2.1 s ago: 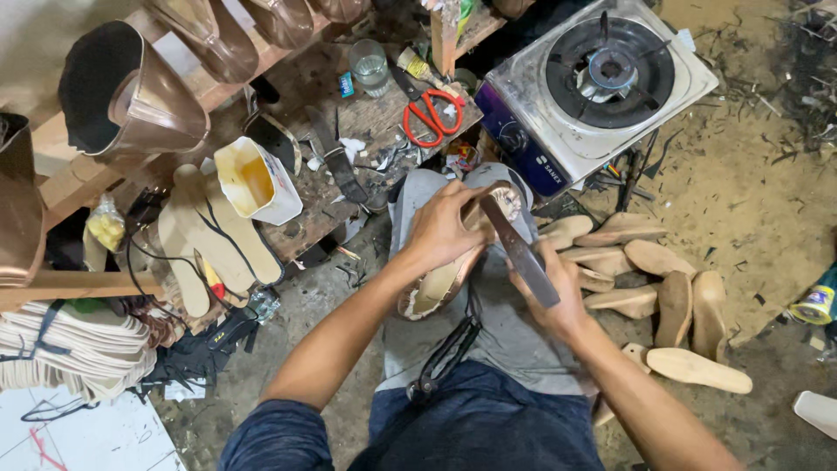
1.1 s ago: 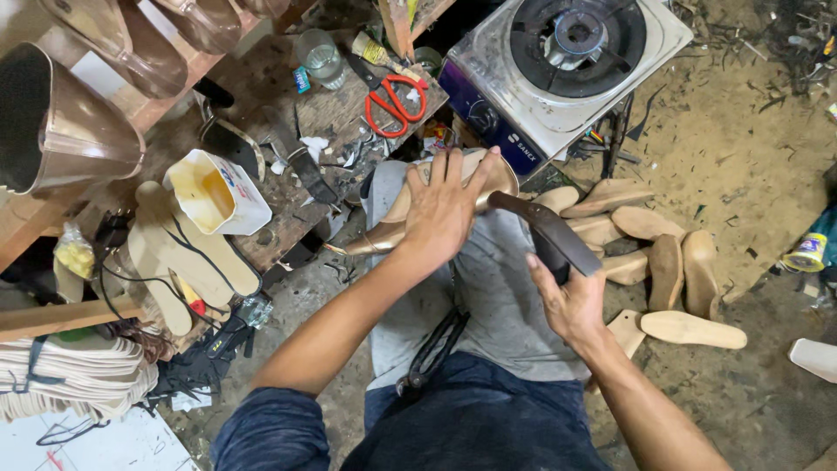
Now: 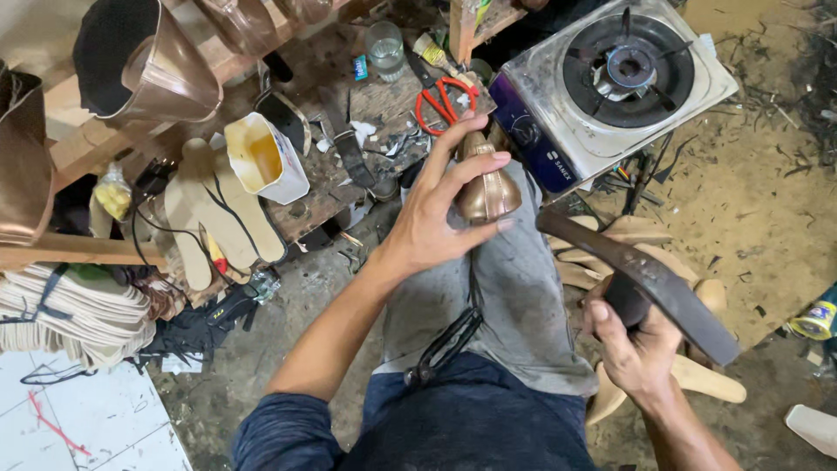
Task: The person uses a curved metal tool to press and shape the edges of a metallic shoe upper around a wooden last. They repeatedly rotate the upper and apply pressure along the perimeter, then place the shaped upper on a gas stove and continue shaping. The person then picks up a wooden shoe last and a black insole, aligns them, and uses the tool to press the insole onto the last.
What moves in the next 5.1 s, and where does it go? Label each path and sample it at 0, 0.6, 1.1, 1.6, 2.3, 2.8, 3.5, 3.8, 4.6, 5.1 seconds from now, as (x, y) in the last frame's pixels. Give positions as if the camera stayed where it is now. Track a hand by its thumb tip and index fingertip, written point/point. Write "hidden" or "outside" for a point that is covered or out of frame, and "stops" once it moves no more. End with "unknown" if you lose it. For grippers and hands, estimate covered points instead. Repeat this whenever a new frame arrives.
metallic bronze shoe on wooden last: (484, 183) (488, 210) (480, 217) (497, 230) (475, 229) (451, 209) (438, 193) (424, 194) (404, 209) (412, 230)
curved metal hammer with black handle: (634, 281) (584, 334) (599, 321) (657, 333) (669, 314) (579, 257) (510, 293) (552, 236) (543, 254) (517, 263)
left hand: (499, 226)/(506, 154) (497, 249)/(475, 160) (508, 261)/(473, 170) (514, 277)/(503, 183) (494, 277)/(458, 164) (471, 251)/(449, 161) (438, 228)/(423, 160) (435, 225)/(399, 157) (326, 198)/(336, 163) (347, 192)/(367, 204)
right hand: (598, 301)/(596, 300) (577, 319)/(597, 292) (573, 320)/(595, 306) (607, 345)/(617, 311) (617, 334)/(611, 303) (547, 287)/(543, 306) (504, 311)/(515, 293) (523, 270)/(507, 278) (527, 280)/(526, 285) (490, 289)/(488, 292)

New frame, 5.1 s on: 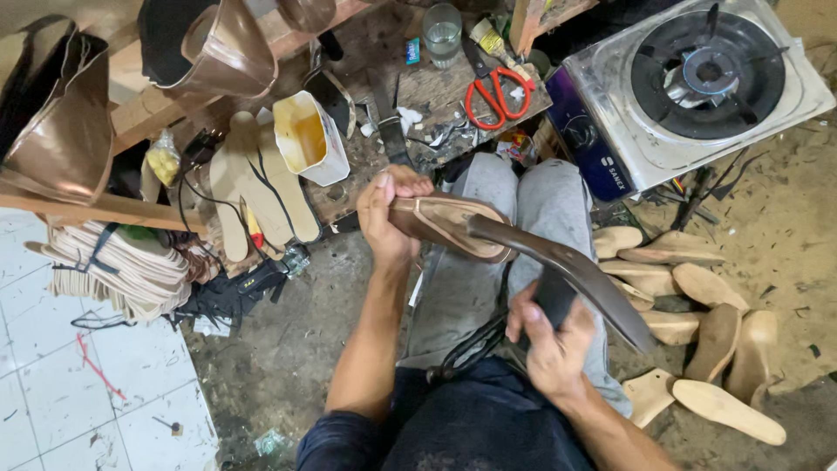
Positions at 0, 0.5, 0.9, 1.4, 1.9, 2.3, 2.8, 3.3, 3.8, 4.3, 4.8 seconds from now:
metallic bronze shoe on wooden last: (449, 225) (450, 236) (491, 262) (500, 253) (505, 267) (482, 160) (478, 158) (486, 172) (483, 169) stops
curved metal hammer with black handle: (560, 275) (528, 334) (566, 376) stops
black metal pincers: (467, 352) (467, 352) (467, 352) (467, 352) (467, 352) (454, 360) (460, 371) (524, 277) (507, 273) (506, 272) (498, 257)
left hand: (387, 180)/(405, 194) (386, 203)/(409, 198) (442, 304)/(450, 273) (461, 182)/(536, 192) (471, 188)/(512, 179) (489, 136)/(479, 106) (486, 124)/(478, 98) (503, 153)/(494, 122) (496, 152)/(487, 119) (499, 167)/(491, 133) (475, 145)/(465, 129)
right hand: (524, 296)/(521, 298) (530, 358)/(536, 339) (546, 343)/(562, 310) (490, 333)/(538, 277) (565, 295)/(505, 292) (473, 362)/(462, 329) (477, 361)/(454, 334) (508, 272)/(512, 268) (508, 248)/(490, 261) (514, 248)/(502, 268) (497, 260)/(492, 239)

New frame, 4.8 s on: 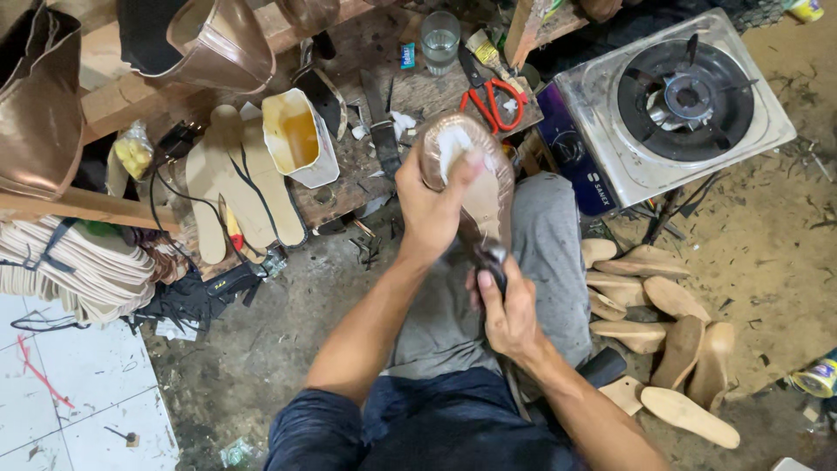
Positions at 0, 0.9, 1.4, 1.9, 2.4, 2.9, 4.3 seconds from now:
metallic bronze shoe on wooden last: (471, 181) (499, 290) (508, 275) (525, 252) (522, 254) (550, 226) (751, 53)
black metal pincers: (489, 268) (455, 103) stops
left hand: (469, 155)/(458, 138) (507, 255)/(506, 239) (456, 189)/(493, 164) (480, 144)/(552, 158) (476, 153)/(517, 144) (498, 216)/(522, 207) (483, 234)/(504, 221)
right hand: (485, 269)/(480, 248) (457, 146)/(458, 131) (539, 361)/(501, 298) (495, 326)/(548, 299) (493, 329)/(547, 303) (511, 312)/(571, 275) (812, 58)/(745, 47)

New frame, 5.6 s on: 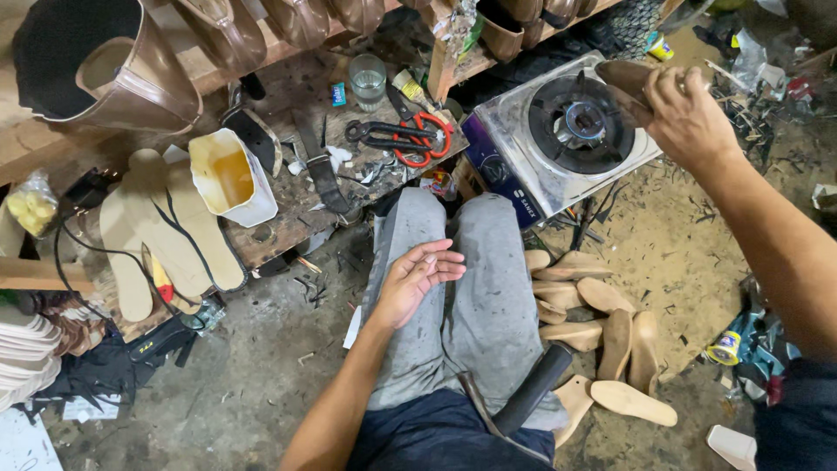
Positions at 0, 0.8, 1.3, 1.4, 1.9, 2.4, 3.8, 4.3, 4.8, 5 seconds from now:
metallic bronze shoe on wooden last: (638, 89) (618, 101) (446, 254) (439, 288) (434, 324) (441, 330) (443, 336) (444, 338) (437, 338) (434, 339)
curved metal hammer with black handle: (526, 396) (526, 396) (526, 396) (526, 396) (539, 347) (491, 267) (486, 296) (463, 287) (489, 282) (490, 279)
left hand: (431, 258)/(449, 242) (431, 258)/(449, 244) (436, 209)/(435, 183) (432, 252)/(428, 215) (429, 273)/(443, 246) (417, 256)/(449, 262) (421, 261)/(433, 275) (423, 259)/(431, 279) (409, 268)/(436, 275) (410, 265)/(435, 271)
right hand: (666, 122)/(665, 97) (656, 110)/(625, 95) (496, 362)/(509, 288) (531, 398)/(516, 340) (542, 368)/(550, 346) (555, 372)/(559, 336) (487, 337)/(489, 338) (479, 343)/(483, 333) (498, 330)/(497, 336) (494, 332)/(490, 343)

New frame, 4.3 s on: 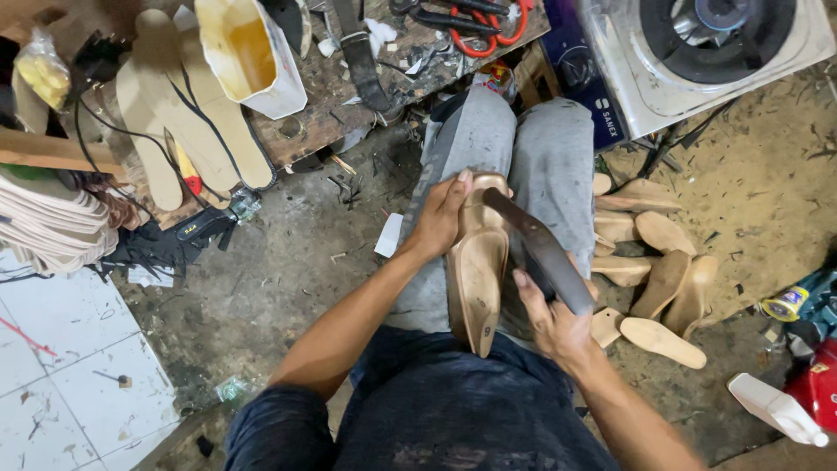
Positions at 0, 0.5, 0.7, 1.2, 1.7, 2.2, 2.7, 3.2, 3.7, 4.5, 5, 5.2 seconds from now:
metallic bronze shoe on wooden last: (479, 259) (471, 259) (468, 260) (461, 262) (454, 265) (453, 266) (450, 267) (498, 273) (510, 176) stops
curved metal hammer with black handle: (539, 254) (573, 247) (566, 236) (630, 250) (571, 226) (584, 230) (633, 242) (619, 276) (829, 276) (669, 251) (775, 249) hidden
left hand: (467, 173)/(473, 195) (451, 182)/(479, 192) (452, 178)/(479, 188) (440, 166)/(478, 186) (429, 168)/(462, 195) (417, 168)/(448, 190) (411, 169)/(442, 196) (491, 287)/(492, 228) (528, 204)/(553, 135) (520, 206)/(544, 142) (519, 210)/(518, 133) (526, 207)/(520, 133)
right hand: (517, 274)/(524, 263) (541, 262)/(538, 267) (535, 263)/(528, 273) (586, 280)/(569, 265) (546, 261)/(529, 266) (557, 259)/(533, 267) (608, 268)/(575, 267) (578, 292)/(569, 315) (622, 267)/(620, 265) (562, 259)/(579, 260) (578, 262)/(592, 240) (692, 239)/(709, 201)

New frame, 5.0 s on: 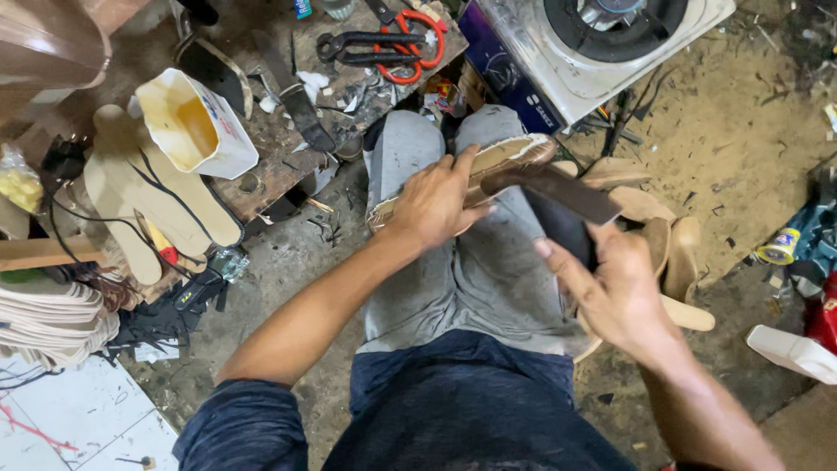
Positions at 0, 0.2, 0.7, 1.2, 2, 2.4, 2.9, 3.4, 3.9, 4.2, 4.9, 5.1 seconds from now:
metallic bronze shoe on wooden last: (464, 181) (466, 185) (461, 186) (462, 186) (439, 170) (442, 178) (442, 177) (507, 199) (508, 188) (500, 199) (535, 167) (523, 176)
curved metal hammer with black handle: (556, 205) (664, 166) (546, 162) (549, 170) (776, 326) (777, 216) (643, 158) (561, 365) stops
left hand: (487, 213)/(469, 142) (492, 208)/(471, 141) (487, 212)/(470, 144) (486, 210)/(467, 146) (452, 171)/(462, 123) (451, 185)/(465, 135) (456, 182)/(471, 134) (529, 217)/(525, 171) (449, 73)/(468, 49) (437, 96)/(472, 84) (330, 73)/(292, 6) (120, 38)/outside
right hand: (544, 251)/(555, 227) (624, 206)/(634, 168) (542, 225)/(570, 209) (538, 227)/(568, 204) (711, 354)/(681, 295) (655, 273)/(650, 245) (541, 219)/(538, 237) (523, 315)/(562, 263) (492, 289)/(535, 246) (482, 286)/(529, 242) (556, 221)/(546, 187) (545, 217)/(535, 189)

